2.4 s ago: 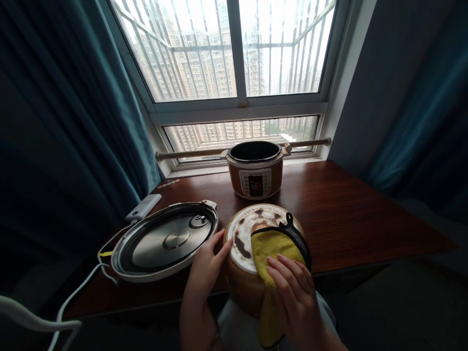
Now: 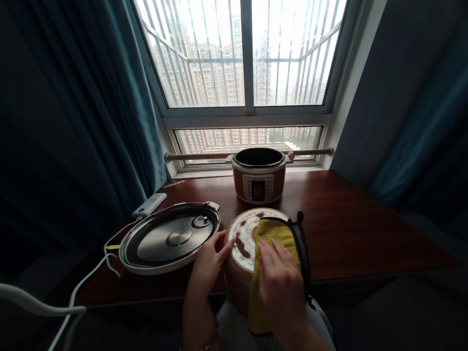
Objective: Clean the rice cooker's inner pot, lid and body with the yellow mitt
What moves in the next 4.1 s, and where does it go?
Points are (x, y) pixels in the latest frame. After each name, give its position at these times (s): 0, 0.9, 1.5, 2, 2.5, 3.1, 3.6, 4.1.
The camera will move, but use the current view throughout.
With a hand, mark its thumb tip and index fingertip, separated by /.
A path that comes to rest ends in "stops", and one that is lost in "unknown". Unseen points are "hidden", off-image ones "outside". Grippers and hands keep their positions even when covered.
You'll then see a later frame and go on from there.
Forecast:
yellow cleaning mitt with black trim: (278, 261) (237, 251) (236, 236) (232, 274) (255, 264) (266, 278) (283, 313) (277, 311)
copper-coloured inner pot: (262, 258) (267, 258) (269, 259) (268, 259) (269, 254) (270, 251) (269, 256) (277, 249)
left hand: (235, 238)/(232, 232) (255, 275)/(258, 252) (257, 215)/(263, 208) (228, 235)/(235, 226) (272, 304)/(280, 278) (226, 288)/(227, 273) (231, 288)/(228, 282) (228, 284)/(231, 282)
right hand: (263, 262)/(256, 243) (289, 263)/(277, 251) (289, 262)/(279, 250) (287, 264)/(278, 250) (289, 263)/(280, 248) (276, 320)/(261, 305) (295, 342)/(286, 331) (264, 328)/(264, 314)

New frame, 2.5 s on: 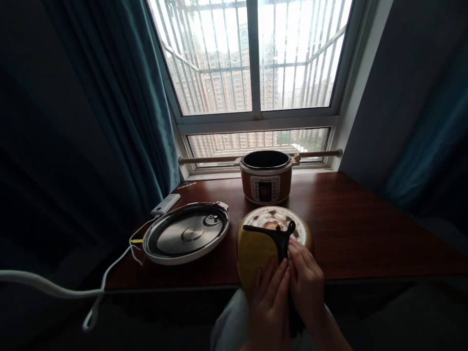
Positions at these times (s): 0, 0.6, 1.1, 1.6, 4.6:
yellow cleaning mitt with black trim: (262, 257) (271, 271) (287, 303) (282, 303) (384, 206)
copper-coloured inner pot: (274, 249) (276, 246) (275, 252) (282, 246) (360, 221)
left hand: (277, 294)/(284, 270) (235, 277)/(236, 264) (240, 281)/(237, 276) (236, 276)/(239, 275) (318, 234)/(324, 226)
right hand: (293, 257)/(285, 243) (281, 309)/(267, 294) (298, 330)/(290, 319) (270, 317)/(270, 304) (391, 204)/(391, 202)

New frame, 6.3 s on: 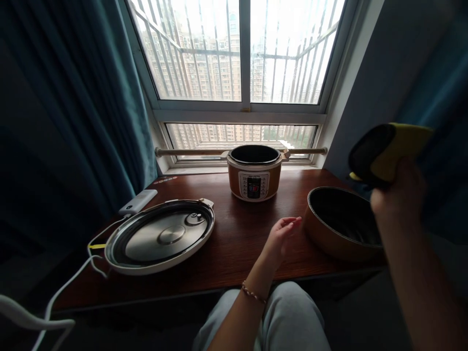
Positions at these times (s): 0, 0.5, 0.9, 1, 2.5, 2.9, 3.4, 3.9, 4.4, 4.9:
yellow cleaning mitt with black trim: hidden (235, 229) (222, 226) (218, 228) (298, 248) (258, 254) (261, 248) (229, 245) (246, 241) (225, 225)
round white and steel cooker lid: (162, 236) (162, 236) (164, 236) (164, 236) (236, 240) stops
left hand: (294, 225)/(294, 221) (158, 277)/(153, 272) (153, 261)/(144, 261) (154, 263)/(144, 262) (214, 263)/(210, 257) (216, 268)/(210, 260) stops

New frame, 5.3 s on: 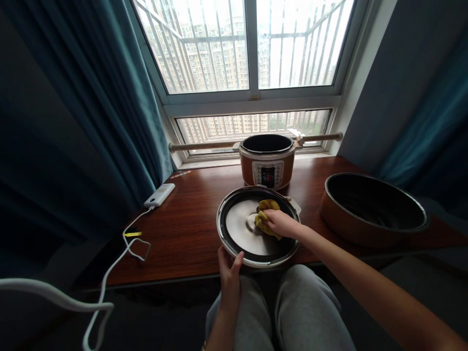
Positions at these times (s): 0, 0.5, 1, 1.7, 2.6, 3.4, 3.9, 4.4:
yellow cleaning mitt with black trim: (267, 216) (278, 206) (280, 201) (253, 252) (252, 239) (234, 206) (258, 193) (230, 209)
left hand: (241, 249)/(231, 240) (241, 250)/(232, 241) (241, 250)/(231, 242) (241, 252)/(235, 245) (260, 258)/(260, 236) (228, 204)/(235, 203) (258, 189)/(259, 193) (223, 202)/(226, 197)
right hand: (264, 220)/(262, 221) (284, 192)/(279, 198) (278, 209)/(282, 210) (253, 241)/(255, 250) (273, 218)/(265, 226) (300, 225)/(302, 227) stops

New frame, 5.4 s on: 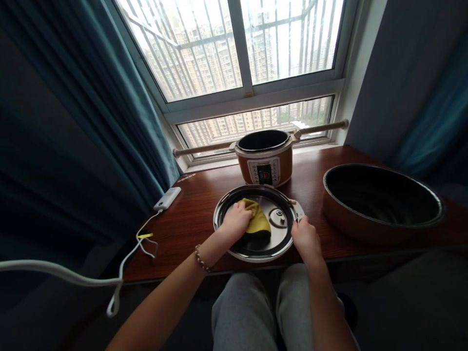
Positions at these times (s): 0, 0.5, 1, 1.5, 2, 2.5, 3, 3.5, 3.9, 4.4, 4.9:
yellow cleaning mitt with black trim: (254, 220) (258, 222) (317, 210) (302, 222) (294, 217) (290, 216) (285, 220) (273, 226) (220, 205) (225, 204) (227, 206)
round white and steel cooker lid: (255, 223) (255, 223) (255, 223) (253, 225) (247, 227) (243, 225) (241, 222) (245, 216) (221, 218) (209, 227) (215, 236)
left hand: (249, 218)/(253, 218) (250, 229)/(253, 212) (222, 226)/(217, 215) (214, 235)/(212, 233) (209, 238)/(207, 235) (244, 250)/(241, 238) (254, 245)/(256, 238) (247, 234)/(247, 227) (200, 232)/(199, 222) (182, 243)/(181, 236) (187, 248)/(187, 243)
right hand: (295, 222)/(298, 224) (256, 237)/(255, 208) (319, 211)/(332, 198) (299, 203)/(294, 205) (289, 200)/(287, 201) (287, 200)/(287, 199) (293, 203)/(284, 202) (279, 202)/(271, 200) (220, 214)/(215, 199) (226, 211)/(224, 196) (223, 210)/(223, 203)

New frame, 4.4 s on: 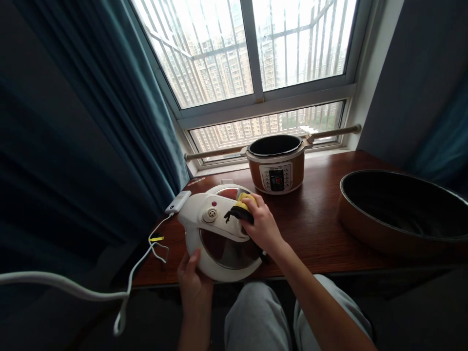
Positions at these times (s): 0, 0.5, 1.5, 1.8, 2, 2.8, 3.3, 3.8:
yellow cleaning mitt with black trim: (242, 209) (242, 211) (240, 218) (255, 212) (277, 202) (281, 243) (278, 241) hidden
round white and steel cooker lid: (225, 232) (230, 242) (239, 248) stops
left hand: (199, 247)/(197, 240) (202, 253)/(201, 248) (214, 268)/(222, 280) (214, 269)/(222, 283) (216, 269)/(222, 288) (214, 274)/(213, 291) (241, 232)/(236, 224) (241, 232)/(238, 224)
right hand: (243, 216)/(241, 201) (238, 215)/(238, 207) (237, 222)/(235, 215) (252, 205)/(253, 200) (273, 200)/(278, 188) (261, 250)/(273, 230) (265, 250)/(268, 230) unknown

